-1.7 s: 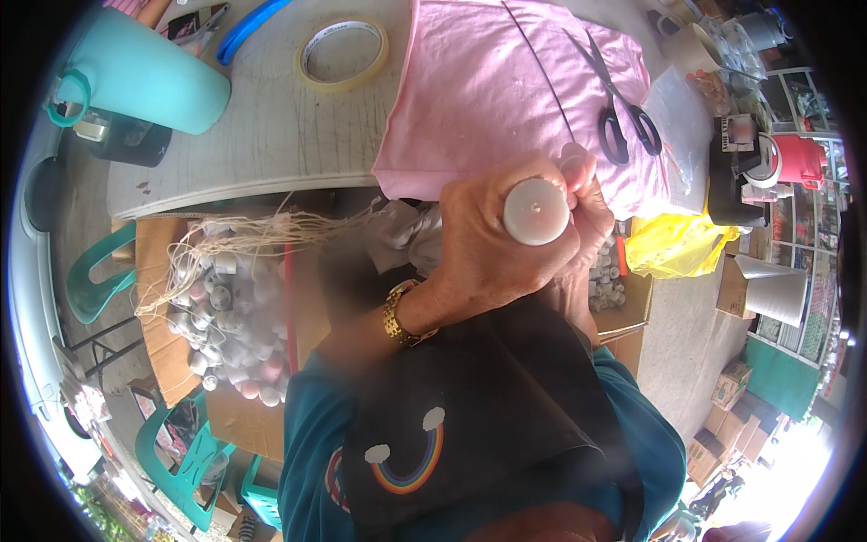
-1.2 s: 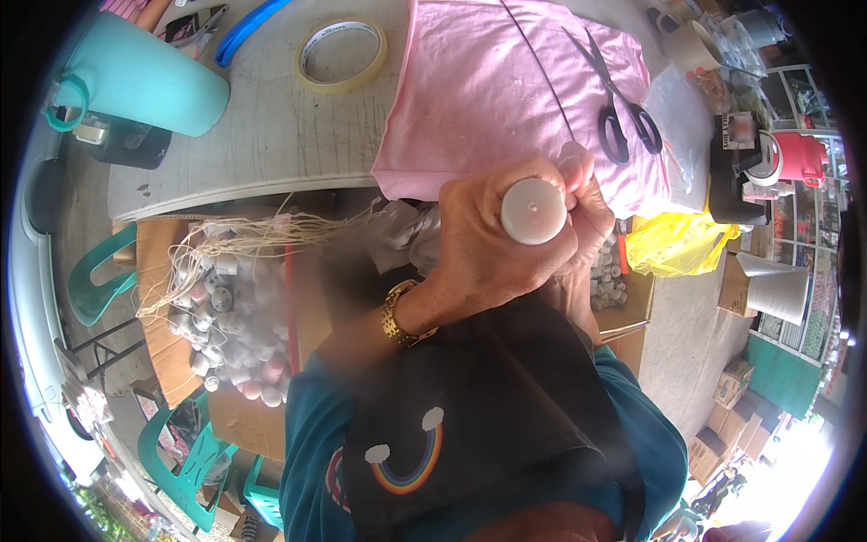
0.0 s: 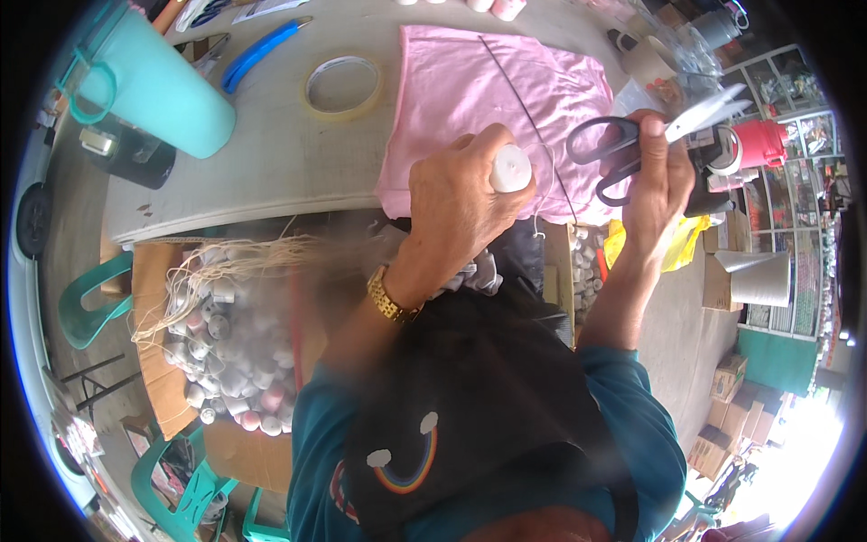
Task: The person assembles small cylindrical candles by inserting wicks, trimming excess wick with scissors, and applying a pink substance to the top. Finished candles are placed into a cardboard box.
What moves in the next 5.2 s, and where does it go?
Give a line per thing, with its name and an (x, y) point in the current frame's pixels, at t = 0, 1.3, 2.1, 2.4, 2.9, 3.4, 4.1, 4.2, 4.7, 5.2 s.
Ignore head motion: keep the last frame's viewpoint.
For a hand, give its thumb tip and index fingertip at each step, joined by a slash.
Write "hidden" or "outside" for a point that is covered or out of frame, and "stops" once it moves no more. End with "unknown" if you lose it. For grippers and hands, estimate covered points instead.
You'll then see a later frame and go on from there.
small pink-white candle: (509, 168) (494, 153) (497, 238) (481, 215) (432, 187) (441, 196) (442, 188) (451, 196) (442, 196) outside
black-handled scissors: (653, 138) (635, 140) (533, 220) (546, 223) (560, 238) (527, 235) (599, 162) (586, 130) (562, 119) (562, 119)
white wick string: (536, 225) hidden hidden (512, 191) (527, 177) (538, 194) (518, 181) (514, 177) (504, 179) (495, 181)
left hand: (527, 173)/(505, 160) (518, 157)/(504, 129) (528, 200)/(527, 214) (496, 163)/(512, 177) (421, 141)/(499, 121) (432, 151)/(506, 141) (435, 152)/(489, 131) (436, 153)/(485, 130) (395, 125)/(457, 116) (437, 165)/(476, 158)
right hand: (643, 117)/(619, 128) (639, 129)/(599, 114) (528, 274)/(507, 255) (592, 251)/(506, 234) (600, 311)/(538, 245) (545, 314)/(521, 245) (595, 184)/(598, 155) (596, 159)/(598, 134) (455, 199)/(431, 154) outside

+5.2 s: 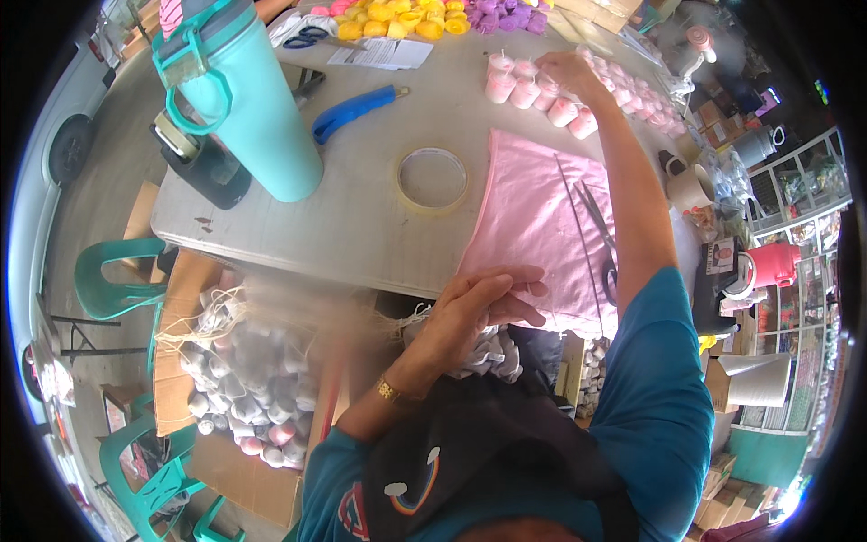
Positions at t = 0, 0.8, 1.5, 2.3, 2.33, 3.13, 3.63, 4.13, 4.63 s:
small pink-white candle: hidden hidden hidden hidden hidden (514, 231) (522, 242) (530, 254) (556, 245)
pink cloth: (549, 228) (549, 228) (549, 228) (549, 228) (549, 228) (576, 234) (588, 226) (602, 233) (591, 255)
white wick string: (549, 301) (539, 354) hidden hidden hidden hidden (605, 323) (575, 338) (589, 316)
left hand: (506, 278)/(536, 275) (358, 268)/(348, 272) (310, 289)/(308, 277) (427, 356)/(418, 335) (453, 337)/(451, 315) (514, 225)/(511, 197) (535, 264)/(539, 222) (526, 261)/(541, 226) (561, 264)/(575, 216)
right hand: (547, 63)/(539, 54) (535, 312)/(528, 306) (661, 290)/(654, 282) (559, 307)/(555, 293) (559, 307)/(555, 294) (535, 261)/(540, 248) (544, 259)/(558, 253) (591, 239)/(591, 240) (593, 271)/(597, 258)

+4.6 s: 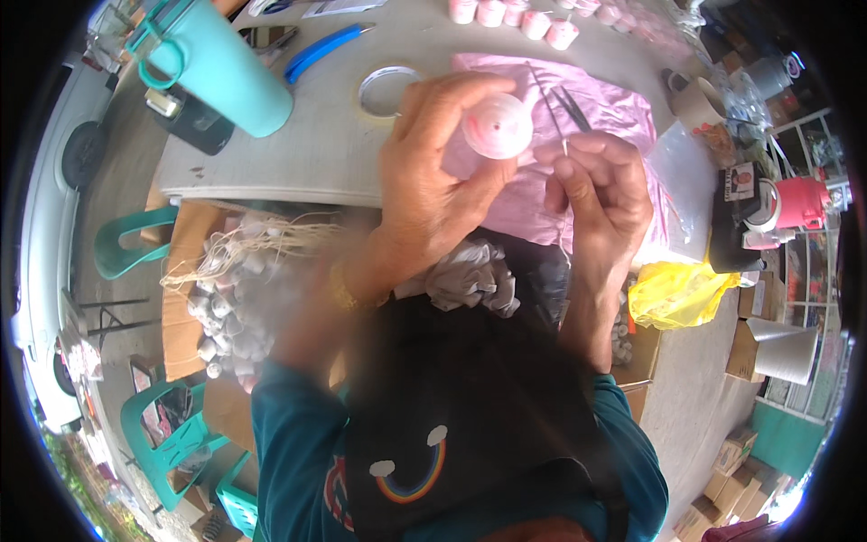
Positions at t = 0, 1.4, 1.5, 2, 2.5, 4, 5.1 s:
small pink-white candle: (497, 126) (476, 148) (479, 147) (482, 140) (463, 139) (448, 133) (479, 175)
white wick string: (562, 217) hidden hidden hidden (534, 303) hidden hidden
left hand: (513, 151)/(508, 89) (492, 166)/(490, 121) (490, 166)/(487, 123) (502, 162)/(493, 119) (482, 156)/(475, 113) (470, 157)/(457, 111) (481, 181)/(489, 149)
right hand: (561, 164)/(563, 147) (639, 138)/(642, 134) (616, 142)/(622, 135) (610, 184)/(612, 176) (456, 288)/(460, 276) (607, 256)/(609, 261) (528, 256)/(563, 215)

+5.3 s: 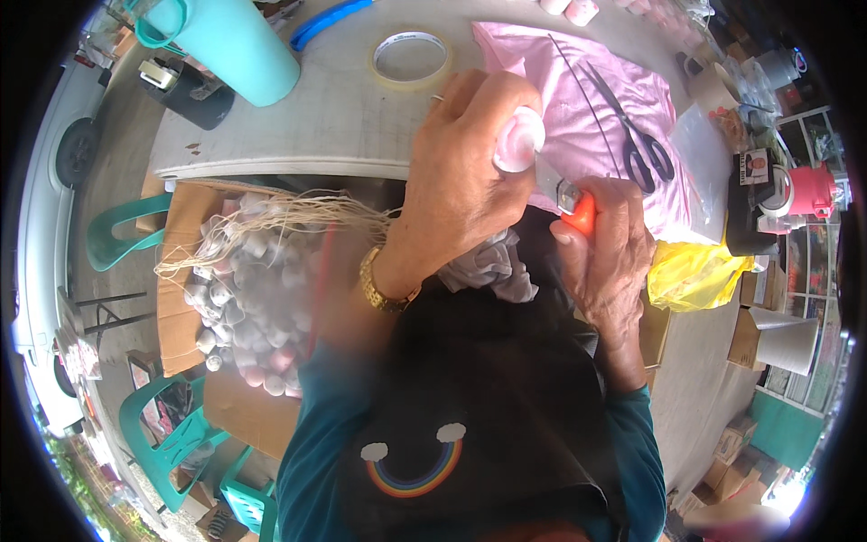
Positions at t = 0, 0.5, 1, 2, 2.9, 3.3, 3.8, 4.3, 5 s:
small pink-white candle: (518, 140) (518, 141) (520, 151) (490, 118) (524, 152) (522, 152) (521, 157) (522, 168) (541, 178)
orange box cutter: (583, 214) (577, 205) (605, 170) (556, 98) stops
white wick string: hidden hidden hidden (632, 145) (559, 152) (554, 157) (551, 163) (554, 169) (579, 185)
left hand: (513, 144)/(529, 108) (515, 147)/(530, 114) (515, 155)/(530, 125) (449, 77)/(513, 83) (540, 171)/(536, 115) (530, 168)/(538, 122) (521, 167)/(541, 121) (530, 185)/(547, 132) (554, 220)/(551, 150)
right hand: (541, 224)/(583, 174) (537, 220)/(576, 171) (573, 179)/(605, 152) (687, 125)/(688, 117) (574, 161)/(578, 143) (559, 159)/(572, 149) (568, 160)/(572, 150) (574, 177)/(576, 158) (578, 192)/(583, 177)

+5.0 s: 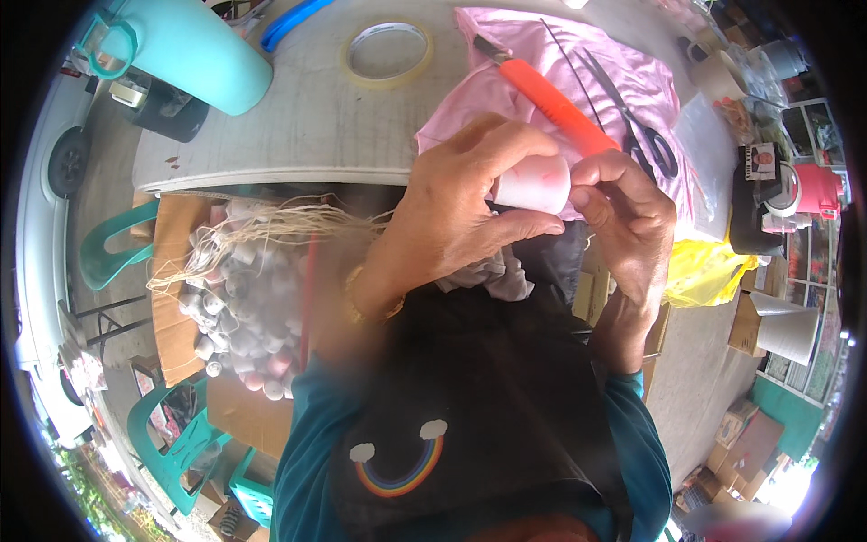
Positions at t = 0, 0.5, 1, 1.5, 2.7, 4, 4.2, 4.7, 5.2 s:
small pink-white candle: (532, 183) (537, 182) (531, 191) (502, 194) (484, 186) (479, 182) (481, 185) (484, 194) (478, 188)
white wick string: (574, 187) (487, 168) (544, 245) (560, 161) (527, 226) (517, 212) (529, 220) (547, 171) (530, 167)
left hand: (547, 228)/(544, 152) (560, 228)/(552, 117) (535, 211)/(542, 102) (536, 183)/(550, 157) (529, 172)/(522, 159) (528, 169)/(533, 151) (515, 179)/(542, 153) (516, 177)/(515, 170) (503, 169)/(507, 159)
right hand: (573, 194)/(579, 178) (562, 205)/(582, 182) (581, 169)/(581, 150) (596, 137)/(596, 123) (551, 167)/(546, 149) (545, 161)/(557, 149) (557, 165)/(566, 152) (561, 172)/(581, 153) (546, 171)/(548, 156)

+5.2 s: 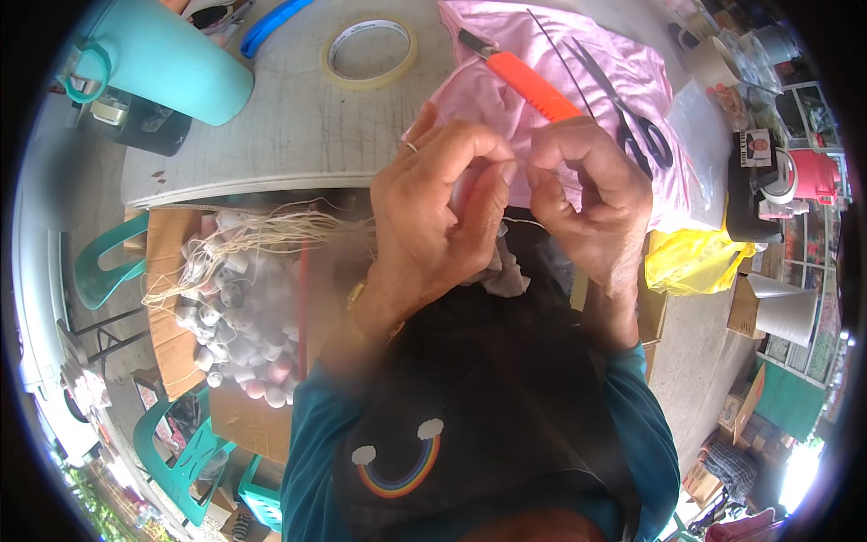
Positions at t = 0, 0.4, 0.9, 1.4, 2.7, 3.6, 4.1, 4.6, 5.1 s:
small pink-white candle: (469, 190) (455, 178) (487, 183) (434, 139) (500, 174) (505, 176) (501, 167) (495, 158) (490, 155)
white wick string: (522, 165) (526, 142) (512, 137) (509, 244) (503, 160) (510, 162) (507, 154) (502, 146) (488, 147)
left hand: (494, 168)/(498, 158) (494, 151)/(487, 137) (550, 194)/(507, 78) (526, 136)/(478, 122) (568, 154)/(524, 124) (562, 155)/(533, 130) (561, 148)/(537, 129) (553, 142)/(532, 127) (534, 139)/(519, 127)
right hand: (538, 168)/(540, 153) (543, 170)/(556, 135) (491, 193)/(487, 131) (517, 208)/(503, 202) (555, 205)/(577, 222) (540, 208)/(572, 228) (539, 207)/(572, 226) (533, 204)/(567, 225) (517, 201)/(554, 217)

